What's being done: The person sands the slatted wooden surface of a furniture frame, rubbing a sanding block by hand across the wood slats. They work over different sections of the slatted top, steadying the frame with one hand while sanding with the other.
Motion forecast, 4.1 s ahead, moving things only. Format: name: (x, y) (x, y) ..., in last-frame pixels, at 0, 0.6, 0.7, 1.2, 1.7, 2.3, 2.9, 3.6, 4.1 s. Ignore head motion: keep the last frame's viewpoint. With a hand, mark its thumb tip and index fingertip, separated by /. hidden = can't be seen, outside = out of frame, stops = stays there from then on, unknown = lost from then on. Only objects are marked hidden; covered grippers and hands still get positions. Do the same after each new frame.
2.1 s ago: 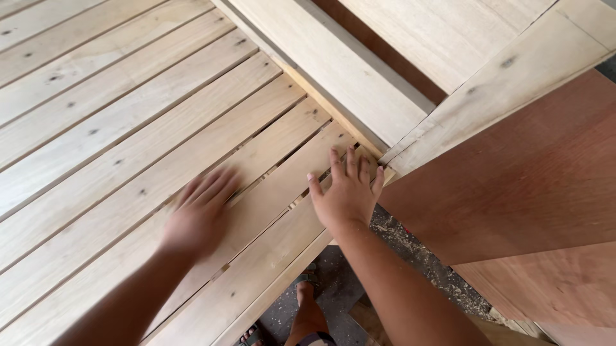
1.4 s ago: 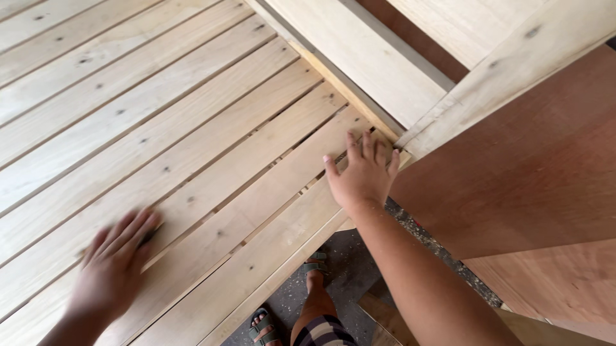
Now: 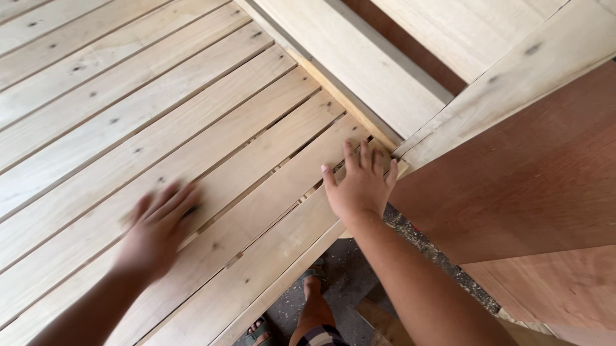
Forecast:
folded sandpaper pad: (164, 207) (248, 145) (196, 183) (236, 158) (255, 154) (242, 177) (176, 235) (300, 110) (177, 269)
left hand: (189, 219)/(195, 189) (267, 156)/(274, 133) (219, 195)/(226, 167) (257, 171)/(264, 146) (278, 167)/(283, 145) (265, 191)/(272, 169) (200, 250)/(209, 218) (322, 122)/(330, 101) (205, 286)/(215, 251)

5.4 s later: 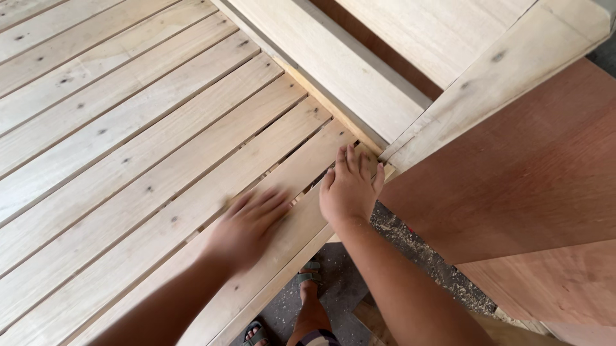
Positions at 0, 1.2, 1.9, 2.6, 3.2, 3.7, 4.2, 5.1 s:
folded sandpaper pad: (258, 206) (329, 160) (210, 235) (205, 237) (266, 120) (181, 228) (270, 132) (129, 213)
left hand: (281, 224)/(289, 200) (348, 191)/(362, 168) (236, 252)/(246, 227) (234, 252)/(243, 222) (286, 132)/(294, 111) (210, 240)/(216, 210) (291, 142)/(298, 123) (159, 220)/(163, 191)
right hand: (334, 170)/(344, 147) (344, 168)/(361, 138) (315, 169)/(342, 143) (315, 168)/(344, 141) (313, 174)/(344, 145) (315, 167)/(345, 138) (313, 170)/(344, 142) (280, 152)/(300, 118)

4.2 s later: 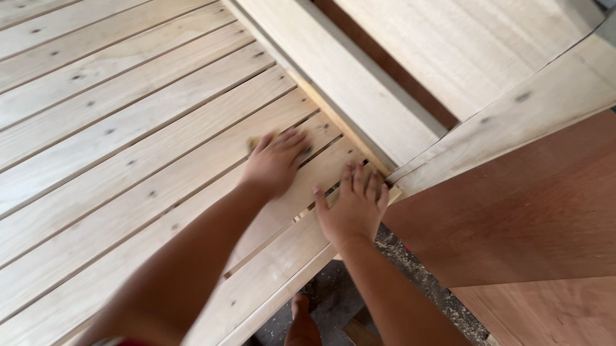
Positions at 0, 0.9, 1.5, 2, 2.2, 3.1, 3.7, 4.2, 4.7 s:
folded sandpaper pad: (278, 147) (130, 220) (217, 153) (189, 158) (263, 112) (270, 123) (129, 226) (277, 129) (163, 193)
left hand: (299, 159)/(306, 141) (160, 229)/(166, 200) (242, 162)/(245, 140) (222, 163)/(220, 140) (284, 125)/(289, 104) (289, 138)/(299, 121) (159, 240)/(172, 213) (297, 146)/(304, 130) (190, 212)/(200, 184)
right hand: (319, 189)/(352, 163) (287, 168)/(309, 135) (286, 155)/(304, 121) (287, 147)/(299, 119) (293, 155)/(306, 126) (295, 156)/(321, 130) stops

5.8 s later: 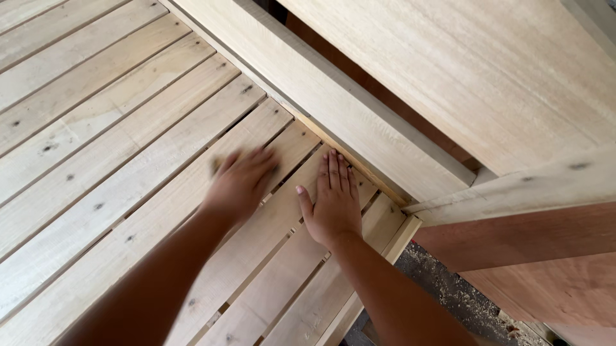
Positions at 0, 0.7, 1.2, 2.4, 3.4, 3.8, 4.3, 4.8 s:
folded sandpaper pad: (243, 165) (160, 284) (269, 156) (163, 277) (125, 301) (220, 167) (142, 239) (234, 148)
left hand: (269, 177)/(274, 159) (193, 295)/(200, 264) (290, 171)/(297, 153) (190, 292)/(200, 259) (164, 306)/(165, 271) (248, 175)/(254, 153) (174, 245)/(177, 216) (260, 155)/(264, 135)

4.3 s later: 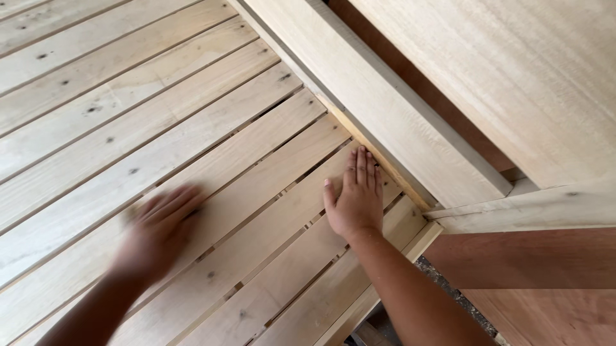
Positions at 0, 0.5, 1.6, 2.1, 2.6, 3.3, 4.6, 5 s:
folded sandpaper pad: (166, 210) (261, 134) (206, 211) (293, 114) (145, 174) (184, 140) (120, 170) (240, 70)
left hand: (194, 219)/(200, 192) (286, 143)/(291, 124) (171, 207)/(198, 198) (91, 219)/(46, 205) (96, 220)/(50, 207) (96, 223)/(49, 208) (103, 221)/(53, 207) (104, 219)/(54, 206)
right hand: (330, 180)/(357, 151) (329, 184)/(356, 153) (215, 237)/(200, 209) (279, 132)/(277, 103) (148, 197)/(123, 189) (188, 163)/(156, 140) (127, 181)/(115, 176) (227, 83)/(222, 56)

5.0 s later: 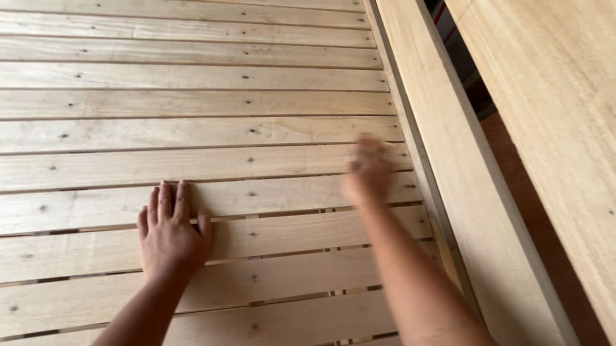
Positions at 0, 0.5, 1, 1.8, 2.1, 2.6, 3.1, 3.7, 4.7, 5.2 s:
folded sandpaper pad: (369, 152) (322, 155) (233, 171) (247, 172) (395, 155) (274, 162) (279, 155) (345, 157) (390, 166) (377, 155)
right hand: (352, 156)/(361, 134) (314, 168)/(311, 141) (219, 196)/(219, 169) (239, 196)/(236, 170) (380, 159)/(389, 138) (262, 178)/(257, 148) (265, 174)/(273, 145) (326, 164)/(335, 140) (373, 176)/(388, 153) (353, 159)/(370, 136)

